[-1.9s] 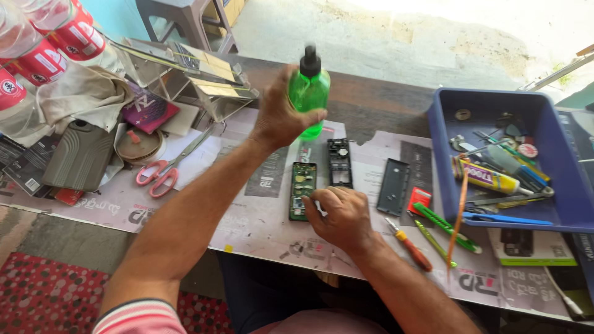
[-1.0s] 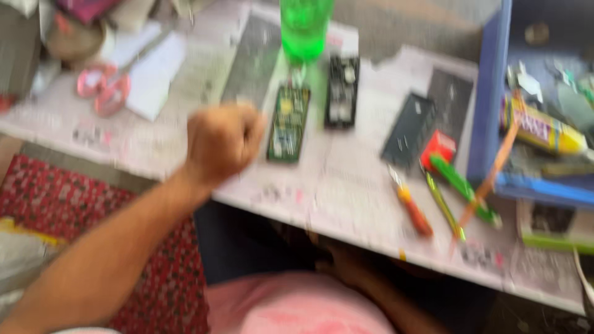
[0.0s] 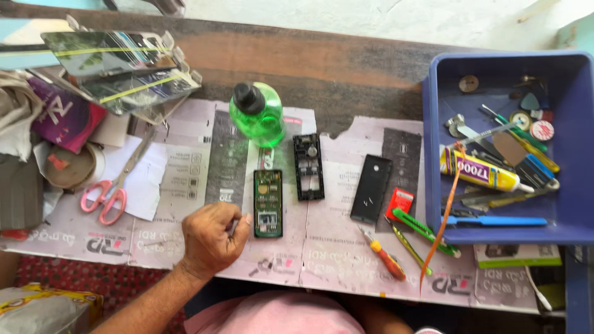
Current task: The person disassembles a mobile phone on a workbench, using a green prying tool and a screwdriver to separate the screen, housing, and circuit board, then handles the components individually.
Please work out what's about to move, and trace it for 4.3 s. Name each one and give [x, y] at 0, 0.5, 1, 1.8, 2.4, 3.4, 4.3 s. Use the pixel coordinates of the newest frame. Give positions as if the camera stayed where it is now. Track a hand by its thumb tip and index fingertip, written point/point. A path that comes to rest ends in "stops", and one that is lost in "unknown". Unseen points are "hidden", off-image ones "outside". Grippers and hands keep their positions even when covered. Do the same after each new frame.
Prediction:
green phone circuit board: [268, 203] [268, 203] [268, 203] [268, 203] [268, 203] [268, 203] [237, 250]
black phone back cover: [371, 188] [371, 188] [371, 188] [371, 188] [373, 194] [376, 204] [376, 204]
green utility knife: [425, 232] [425, 232] [425, 232] [425, 232] [401, 214] [435, 240] [435, 240]
orange-handled screwdriver: [384, 256] [384, 256] [384, 256] [384, 256] [384, 256] [384, 249] [423, 262]
red phone battery: [400, 204] [400, 204] [400, 204] [400, 204] [404, 200] [410, 198] [410, 198]
left hand: [247, 213]/[236, 221] [243, 210]/[230, 223] [254, 217]/[238, 223] [461, 168]/[446, 141] [356, 209]/[366, 177] [347, 206]/[364, 175] [263, 225]/[249, 175]
right hand: [332, 276]/[333, 266] [336, 291]/[337, 282] [366, 282]/[378, 274] [554, 233]/[552, 235] [422, 240]/[420, 234] [386, 277]/[402, 273] [288, 182]/[314, 135]

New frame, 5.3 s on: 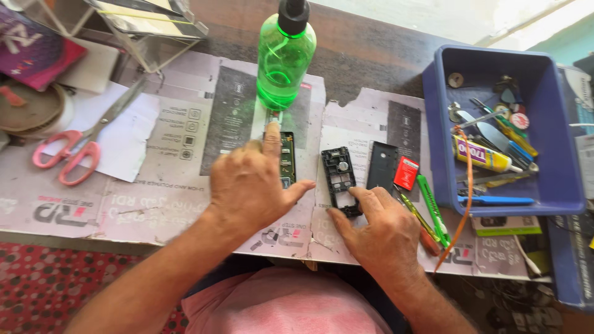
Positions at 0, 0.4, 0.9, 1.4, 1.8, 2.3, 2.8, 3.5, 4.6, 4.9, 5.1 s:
green phone circuit board: [287, 160] [294, 153] [295, 155] [303, 171] [306, 156] [316, 150] [316, 150] [311, 155] [275, 153] stops
black phone inner frame: [342, 182] [358, 175] [352, 175] stops
green utility knife: [432, 210] [432, 210] [432, 210] [432, 210] [432, 210] [442, 197] [431, 197] [360, 211] [343, 96] [355, 192] [347, 206]
left hand: [310, 189]/[264, 126] [301, 180]/[268, 119] [301, 184]/[278, 148] [324, 186]/[324, 171] [309, 135]/[332, 146] [312, 123]/[345, 143] [305, 119]/[340, 141] [298, 119]/[334, 136] [252, 120]/[294, 134] stops
right hand: [332, 213]/[352, 192] [340, 202]/[356, 193] [321, 221]/[332, 211] [336, 234]/[345, 226] [352, 239]/[357, 229] [447, 229]/[456, 229] [438, 220]/[451, 211] [372, 220]/[365, 190] [325, 118]/[322, 95] [347, 192]/[343, 156] [343, 226]/[342, 174]

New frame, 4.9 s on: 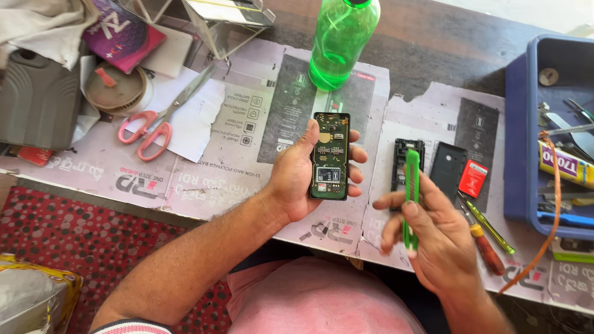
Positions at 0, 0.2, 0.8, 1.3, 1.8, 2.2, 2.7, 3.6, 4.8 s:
green utility knife: [411, 199] [403, 214] [375, 215] [368, 206] [368, 203] [368, 199] [368, 200] [373, 201] [341, 203]
left hand: [307, 119]/[353, 135] [309, 119]/[356, 135] [316, 126]/[354, 131] [323, 135]/[357, 136] [324, 138]/[356, 135] [330, 142]/[358, 142] [320, 132]/[359, 139] [313, 124]/[349, 129] [321, 133]/[351, 121]
right hand: [408, 201]/[404, 161] [403, 238]/[403, 181] [378, 241]/[379, 203] [374, 234]/[376, 197] [375, 233]/[377, 192] [375, 226]/[381, 185] [383, 228]/[375, 192] [383, 229]/[381, 193] [355, 242]/[355, 204]

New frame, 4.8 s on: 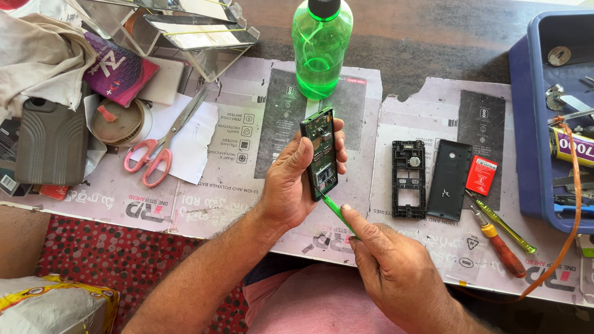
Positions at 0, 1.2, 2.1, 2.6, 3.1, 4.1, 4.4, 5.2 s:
green phone circuit board: [321, 154] [322, 152] [323, 157] [328, 160] [324, 160] [367, 144] [378, 145] [375, 160]
black front housing with keypad: hidden hidden [307, 141] [314, 151] [298, 149] [399, 170] [426, 175] [347, 161]
green utility knife: [335, 208] [337, 198] [407, 163] [425, 76] [416, 91] stops
left hand: [302, 140]/[337, 123] [308, 135]/[329, 124] [322, 139]/[327, 128] [326, 139]/[342, 132] [326, 142]/[340, 133] [388, 147]/[374, 146] [406, 159]/[367, 139] [313, 127]/[323, 123]
right hand: [351, 247]/[348, 208] [359, 238]/[350, 204] [409, 183]/[415, 159] [428, 96]/[442, 85] [397, 104]/[405, 96] [360, 177]/[366, 142] [367, 173]/[367, 142] [381, 178]/[380, 140]

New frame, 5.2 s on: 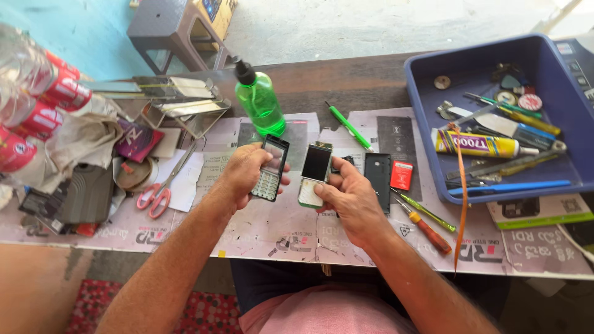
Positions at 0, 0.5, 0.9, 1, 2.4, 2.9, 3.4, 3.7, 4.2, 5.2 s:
green phone circuit board: [315, 175] [310, 192] [307, 190] [308, 189] [286, 191] [290, 183] [292, 181] [294, 178] [284, 181] [286, 177]
black front housing with keypad: [270, 168] [246, 174] [227, 174] stops
left hand: [268, 157]/[279, 155] [247, 170]/[236, 163] [248, 166]/[238, 148] [262, 168]/[260, 157] [280, 172]/[300, 173] [283, 172]/[292, 165] [287, 175]/[293, 165] [289, 170]/[292, 165] [270, 169]/[286, 160] [279, 162]/[290, 160]
right hand: [317, 187]/[319, 161] [311, 207]/[313, 173] [309, 204]/[312, 172] [310, 202]/[312, 171] [317, 182]/[313, 174] [291, 211]/[300, 177] [286, 219]/[294, 192] [287, 216]/[293, 189] [301, 206]/[305, 189] [311, 168]/[313, 160]

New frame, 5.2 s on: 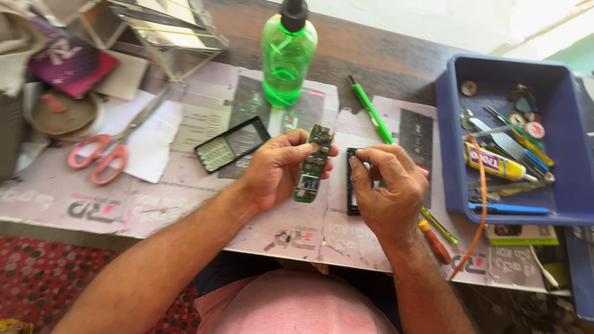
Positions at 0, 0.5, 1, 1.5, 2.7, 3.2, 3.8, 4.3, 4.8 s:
green phone circuit board: [313, 164] [230, 143] [293, 167] [307, 165] [306, 171] [297, 166] [284, 160] stops
green utility knife: [371, 111] [371, 111] [371, 111] [370, 108] [370, 100] [367, 88] [371, 151] [361, 165] [359, 165]
left hand: [309, 145]/[320, 144] [203, 120]/[225, 107] [291, 145]/[308, 143] [315, 142]/[326, 150] [320, 142]/[330, 161] [311, 144]/[324, 156] [299, 135]/[310, 147] [300, 136]/[308, 152] [300, 137]/[307, 153]
right hand: [352, 160]/[361, 153] [268, 174]/[264, 143] [351, 152]/[353, 142] [371, 133]/[383, 116] [374, 114]/[383, 111] [374, 110]/[375, 100] [385, 166]/[381, 147] [373, 171]/[379, 157] [371, 170]/[376, 158]

